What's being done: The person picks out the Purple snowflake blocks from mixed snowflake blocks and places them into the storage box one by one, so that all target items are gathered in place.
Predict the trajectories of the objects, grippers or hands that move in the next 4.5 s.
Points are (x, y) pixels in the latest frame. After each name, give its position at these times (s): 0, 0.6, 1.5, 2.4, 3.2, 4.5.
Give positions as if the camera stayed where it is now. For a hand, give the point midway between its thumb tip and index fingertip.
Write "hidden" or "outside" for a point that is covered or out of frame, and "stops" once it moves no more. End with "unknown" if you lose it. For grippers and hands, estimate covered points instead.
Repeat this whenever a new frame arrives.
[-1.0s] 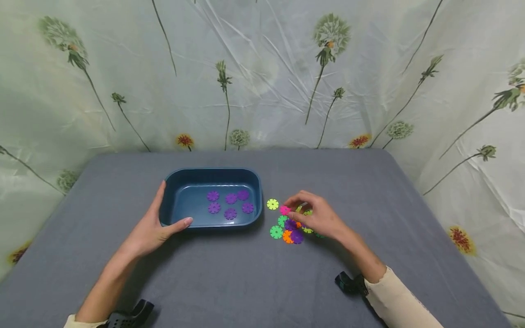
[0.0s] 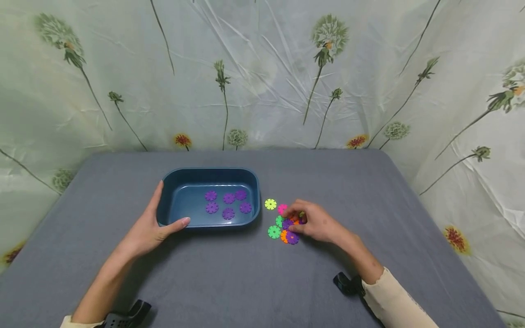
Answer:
purple snowflake block: (288, 224) (287, 223) (278, 205) (258, 190) (248, 185) (216, 191)
right hand: (284, 227) (285, 227) (274, 206) (255, 190) (245, 184) (214, 191)

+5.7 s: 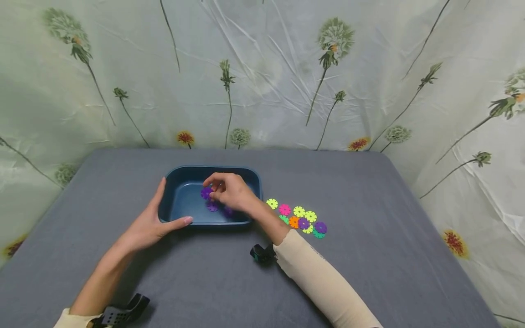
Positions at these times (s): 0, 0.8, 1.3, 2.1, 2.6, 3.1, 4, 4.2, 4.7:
right hand: (203, 193) (200, 192) (199, 192) (208, 190) (216, 188) (226, 185) (244, 186) (248, 188) (257, 191)

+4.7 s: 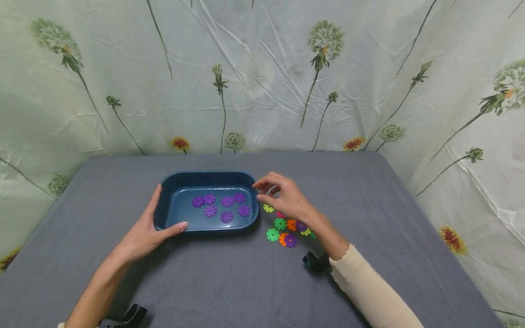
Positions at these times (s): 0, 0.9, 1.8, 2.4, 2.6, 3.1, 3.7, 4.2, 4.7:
purple snowflake block: (301, 225) (301, 225) (301, 225) (301, 225) (301, 224) (300, 224) (296, 221) (286, 213) (277, 209)
right hand: (253, 194) (276, 202) (293, 213) (295, 224) (294, 226) (293, 224) (291, 218) (283, 212) (274, 208)

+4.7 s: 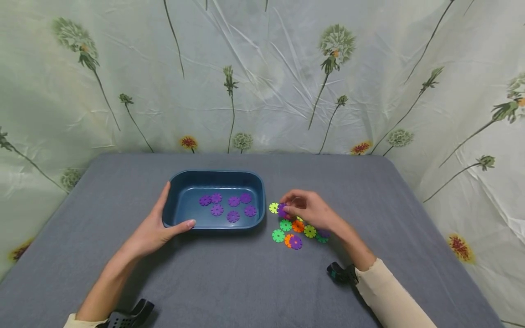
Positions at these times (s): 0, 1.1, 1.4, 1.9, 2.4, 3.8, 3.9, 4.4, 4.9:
purple snowflake block: (284, 210) (267, 200) (263, 197) (257, 195) (247, 195) (228, 197) (226, 197) (222, 203) (220, 211)
right hand: (280, 209) (265, 199) (260, 197) (253, 194) (244, 194) (224, 197) (223, 197) (220, 204) (218, 211)

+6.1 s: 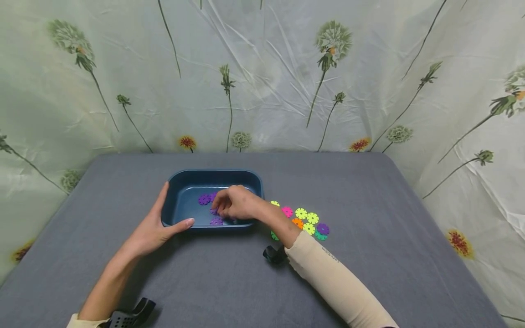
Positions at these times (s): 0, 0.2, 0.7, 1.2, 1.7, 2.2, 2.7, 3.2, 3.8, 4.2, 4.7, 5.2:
right hand: (214, 215) (214, 211) (225, 201) (235, 201) (245, 201) (261, 199) (276, 200) (288, 202) (301, 205) (308, 208) (315, 216) (317, 225)

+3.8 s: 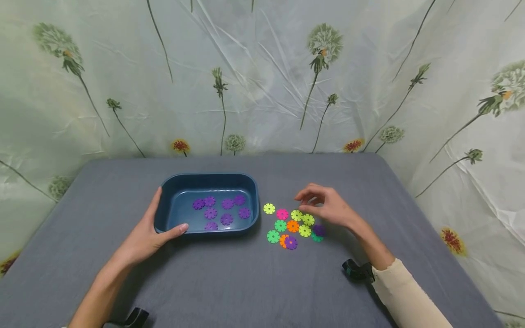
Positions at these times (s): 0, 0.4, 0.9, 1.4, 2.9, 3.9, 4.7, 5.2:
purple snowflake block: (318, 231) (318, 231) (318, 231) (318, 228) (302, 214) (280, 205) (265, 203) (255, 202)
right hand: (296, 207) (303, 210) (310, 217) (312, 227) (299, 216) (278, 205) (262, 201) (252, 201)

